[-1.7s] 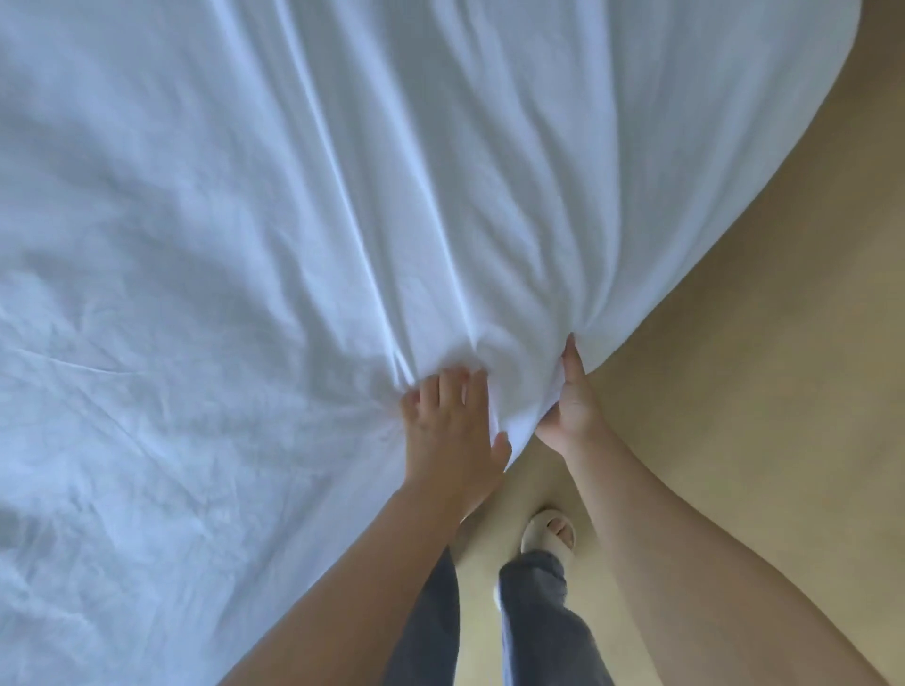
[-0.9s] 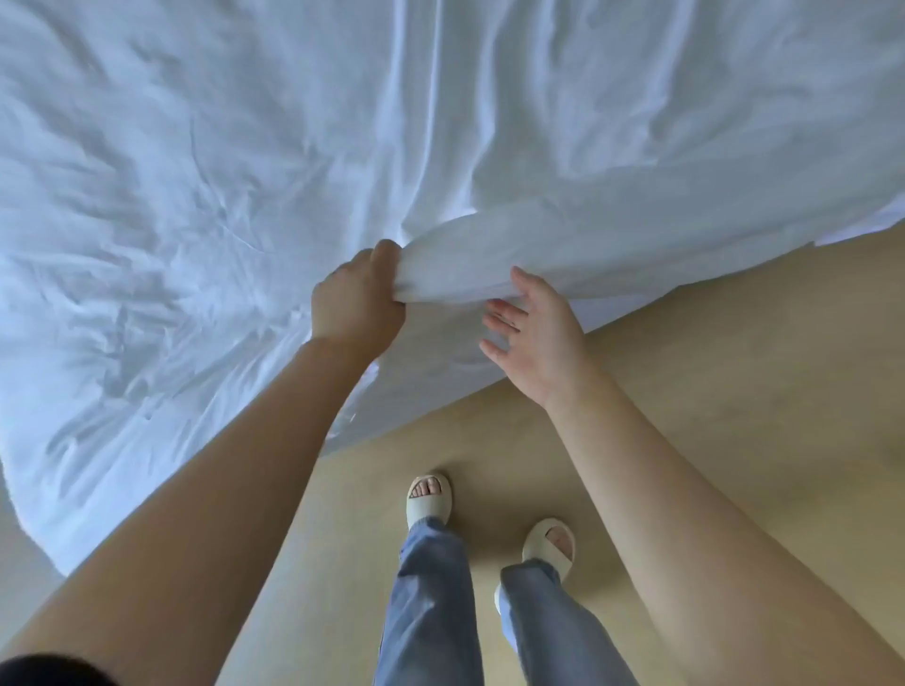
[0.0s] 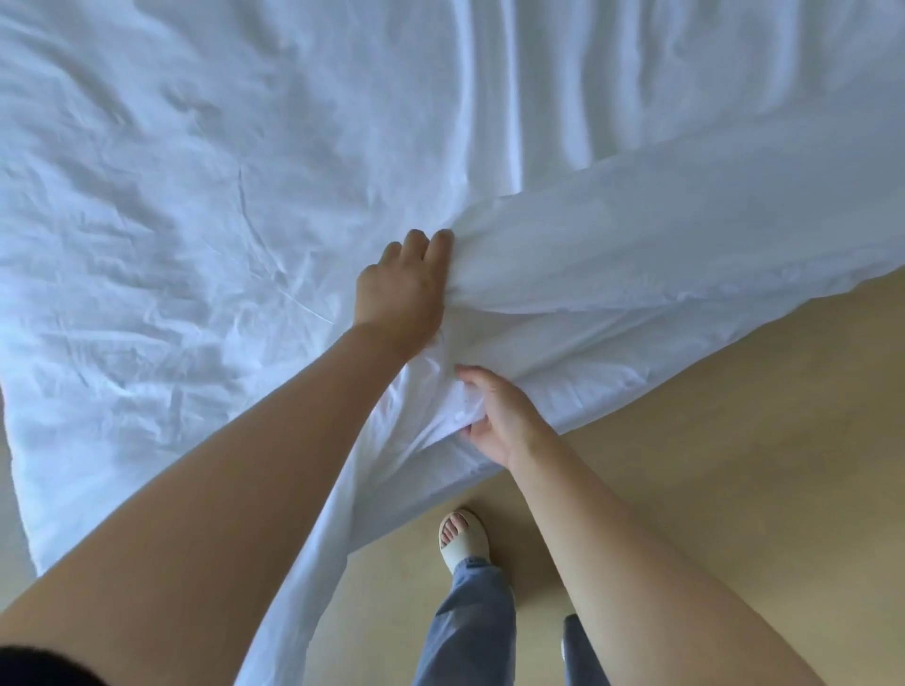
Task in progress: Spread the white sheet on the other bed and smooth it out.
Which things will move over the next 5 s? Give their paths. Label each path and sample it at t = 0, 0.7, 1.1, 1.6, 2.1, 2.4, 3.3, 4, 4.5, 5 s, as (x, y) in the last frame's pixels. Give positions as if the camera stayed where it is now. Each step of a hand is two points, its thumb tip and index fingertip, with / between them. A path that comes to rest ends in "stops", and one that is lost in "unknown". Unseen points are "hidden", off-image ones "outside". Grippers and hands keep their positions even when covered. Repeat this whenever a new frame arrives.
white bed sheet: (396, 170) (412, 273) (378, 262) (278, 273) (184, 232) (201, 178) (202, 165) (238, 183) (223, 175) (386, 298)
left hand: (419, 281)/(432, 230) (448, 530)/(379, 466) (363, 434)/(332, 407) (267, 453)/(278, 434) (62, 369)/(63, 396) (122, 287)/(136, 305) (211, 334)/(177, 267) (190, 342)/(151, 338) (187, 450)/(164, 419) (253, 626)/(245, 592)
right hand: (451, 368)/(444, 372) (500, 465)/(507, 444) (498, 479)/(486, 455) (419, 338)/(402, 328) (354, 386)/(327, 308) (344, 313)/(322, 243) (291, 343)/(281, 323) (280, 423)/(283, 420) (405, 356)/(424, 360) (630, 490)/(658, 524)

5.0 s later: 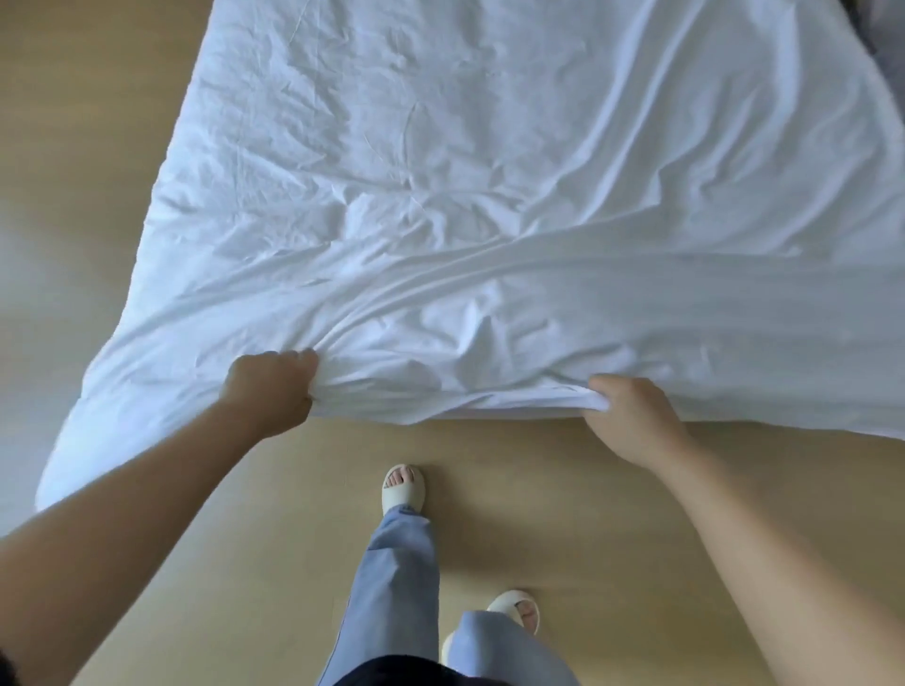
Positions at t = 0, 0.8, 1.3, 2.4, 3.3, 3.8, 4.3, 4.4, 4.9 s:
white bed sheet: (509, 212) (526, 243) (614, 231) (692, 231) (818, 199) (885, 208) (885, 170) (863, 173) outside
left hand: (302, 384)/(305, 363) (525, 361)/(544, 318) (557, 390)/(582, 333) (629, 339)/(644, 327) (748, 310)/(758, 306) (904, 352)/outside (890, 301)/(901, 284) (885, 311)/(894, 296) outside
right hand: (591, 407)/(604, 415) (588, 384)/(605, 388) (706, 383)/(739, 401) (758, 412)/(759, 402) outside outside outside outside outside

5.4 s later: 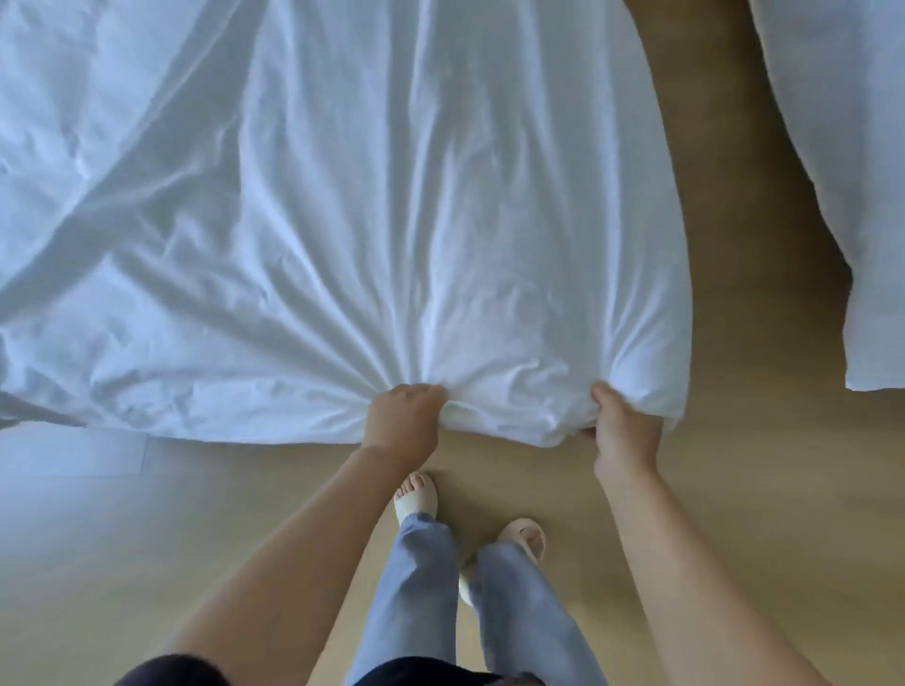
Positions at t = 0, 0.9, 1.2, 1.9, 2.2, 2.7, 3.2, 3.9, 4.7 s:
white bed sheet: (339, 212) (367, 170) (397, 197) (436, 183) (463, 198) (439, 123) (439, 123) outside outside
left hand: (416, 411)/(429, 404) (562, 317)/(526, 313) (555, 348)/(556, 353) (583, 339)/(579, 337) (633, 365)/(631, 369) (566, 142)/(537, 128) (481, 12)/(448, 5) outside outside
right hand: (590, 383)/(607, 371) (583, 286)/(586, 288) (574, 283)/(565, 279) (687, 254)/(655, 254) (675, 241)/(646, 245) (605, 106)/(577, 105) outside outside outside

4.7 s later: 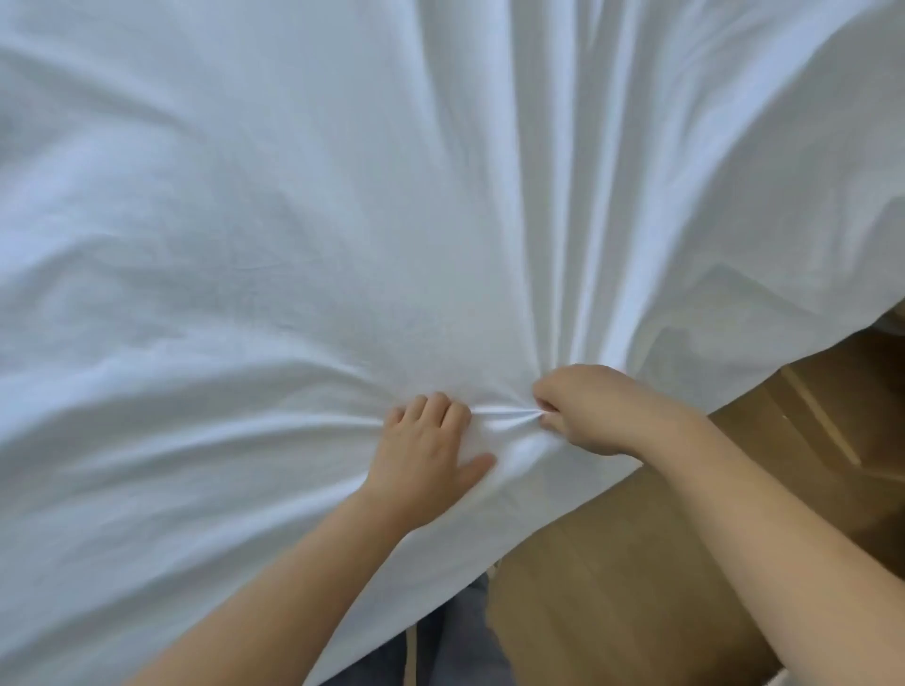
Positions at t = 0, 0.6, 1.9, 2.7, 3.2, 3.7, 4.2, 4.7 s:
white bed sheet: (396, 255) (459, 260) (659, 97) (804, 51) (861, 45) (860, 36) outside outside
left hand: (489, 450)/(459, 419) (508, 432)/(488, 440) (764, 263)/(729, 271) outside/(855, 185) outside outside outside outside
right hand: (535, 406)/(557, 415) (611, 416)/(593, 424) (760, 250)/(804, 259) outside outside outside outside outside

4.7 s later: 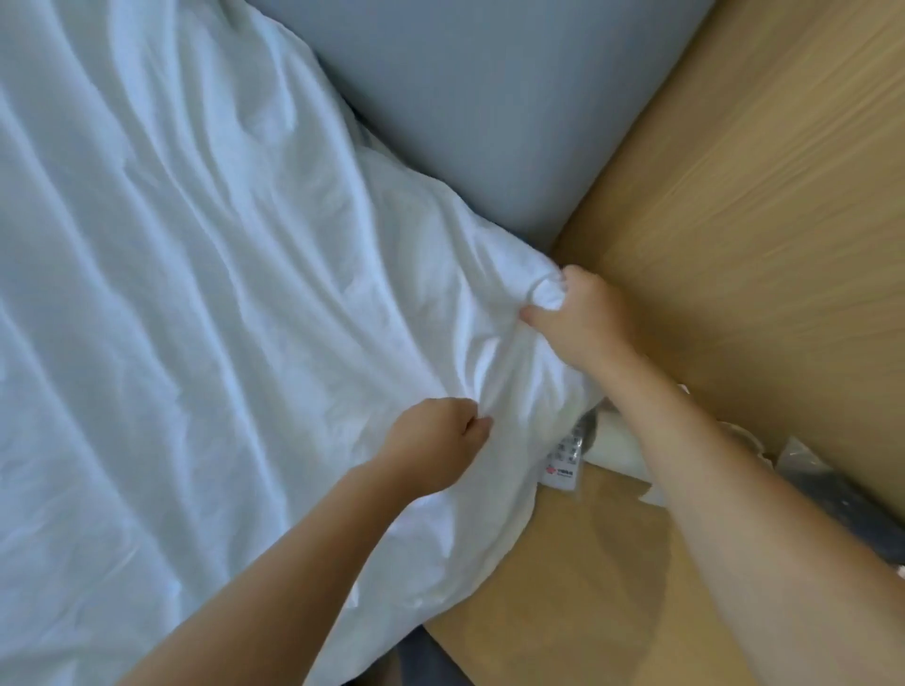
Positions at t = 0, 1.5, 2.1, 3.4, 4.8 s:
white bed sheet: (226, 339) (88, 615) (45, 639) outside outside
left hand: (488, 406)/(454, 434) outside outside outside outside
right hand: (516, 302)/(547, 292) (371, 638)/(355, 673) outside/(127, 651) outside outside

